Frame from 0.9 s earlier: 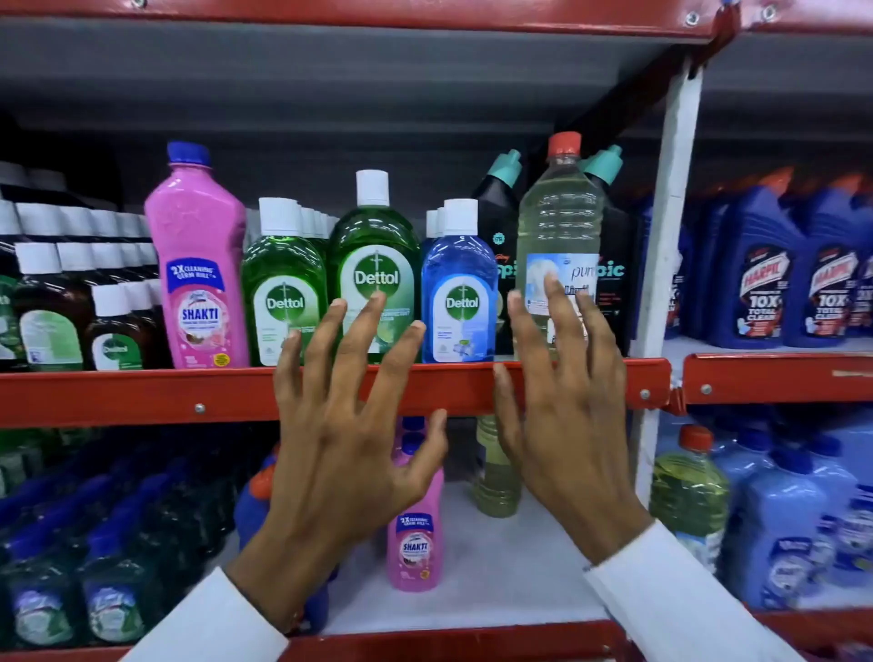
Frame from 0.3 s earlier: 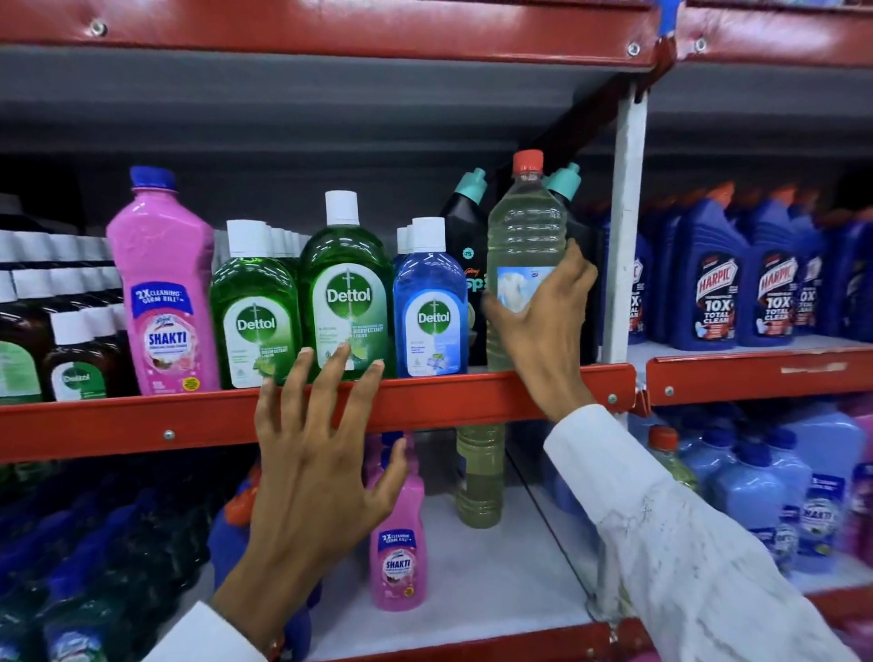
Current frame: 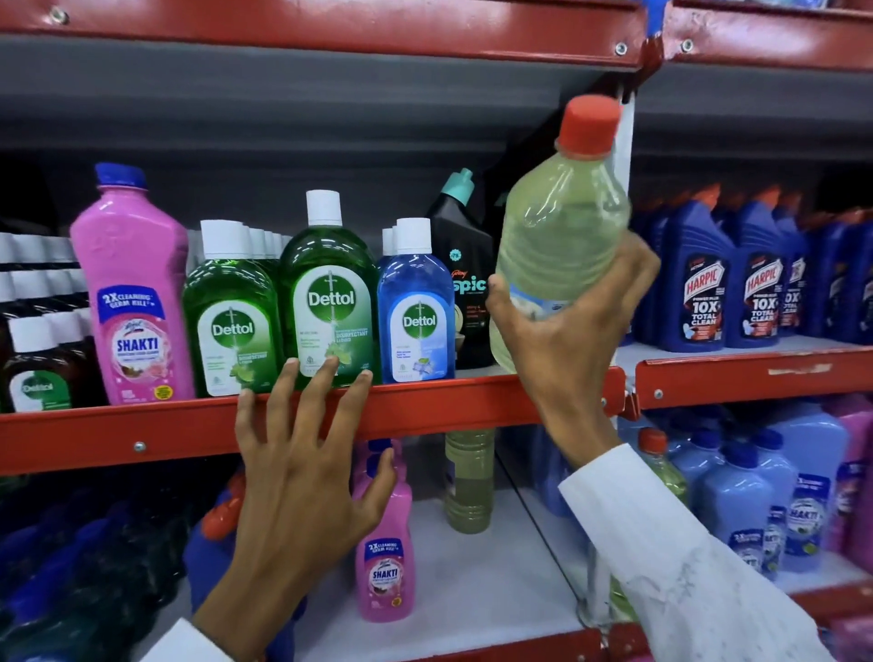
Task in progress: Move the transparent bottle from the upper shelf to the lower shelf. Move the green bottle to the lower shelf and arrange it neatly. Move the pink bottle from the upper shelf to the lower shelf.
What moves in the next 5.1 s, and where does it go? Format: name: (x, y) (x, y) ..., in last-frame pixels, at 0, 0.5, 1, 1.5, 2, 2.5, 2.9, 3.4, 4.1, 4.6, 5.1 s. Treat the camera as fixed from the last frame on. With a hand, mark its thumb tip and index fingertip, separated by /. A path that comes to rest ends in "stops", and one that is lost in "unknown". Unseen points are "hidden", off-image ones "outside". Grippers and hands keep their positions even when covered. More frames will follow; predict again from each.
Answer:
clear bottle of pale liquid with red cap: (559, 246) (588, 467) (494, 505) (483, 498) (478, 487) stops
yellow-green bottle with red cap: (656, 485) (656, 485) (656, 485) (656, 485) (656, 485) (675, 518) (751, 523) (526, 528) (497, 533) stops
left hand: (385, 453)/(357, 380) (391, 449)/(362, 380) (371, 439)/(360, 375) (370, 439)/(362, 375) (454, 459)/(416, 375) (445, 458)/(415, 377) (452, 458)/(415, 378) (436, 465)/(413, 381) (352, 484)/(325, 412) (188, 488)/(129, 411) (168, 500)/(140, 420)
right hand: (502, 278)/(606, 232) (523, 519)/(601, 429) (459, 528)/(514, 481) (446, 516)/(502, 467) (618, 546)/(673, 517) (613, 536)/(668, 512) (634, 528)/(723, 493) (476, 548)/(537, 504) (437, 491)/(511, 420) (121, 366)/(150, 262) (81, 280)/(108, 159)

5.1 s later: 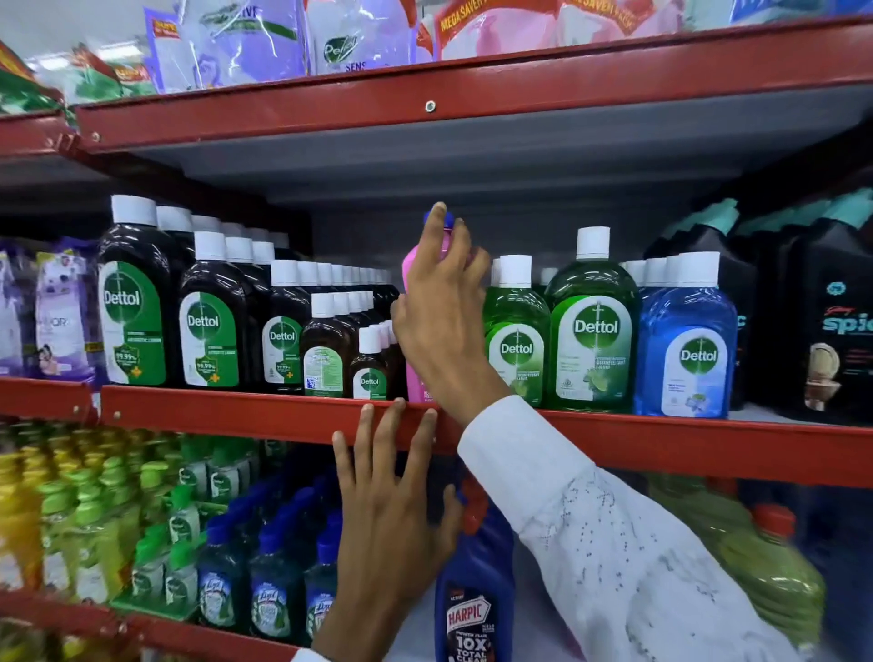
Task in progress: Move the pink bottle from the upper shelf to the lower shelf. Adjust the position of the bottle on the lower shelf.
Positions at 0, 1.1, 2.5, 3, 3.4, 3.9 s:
yellow-green bottle with red cap: (771, 587) (771, 587) (771, 587) (771, 587) (771, 587) (787, 619)
pink Shakti bottle with blue cap: (426, 303) (661, 568) (604, 600) stops
left hand: (452, 490)/(432, 417) (490, 472)/(461, 399) outside/(580, 636) outside/(573, 624) outside outside/(724, 632)
right hand: (404, 301)/(443, 209) (617, 551)/(703, 472) outside/(622, 657) outside/(637, 658) outside outside

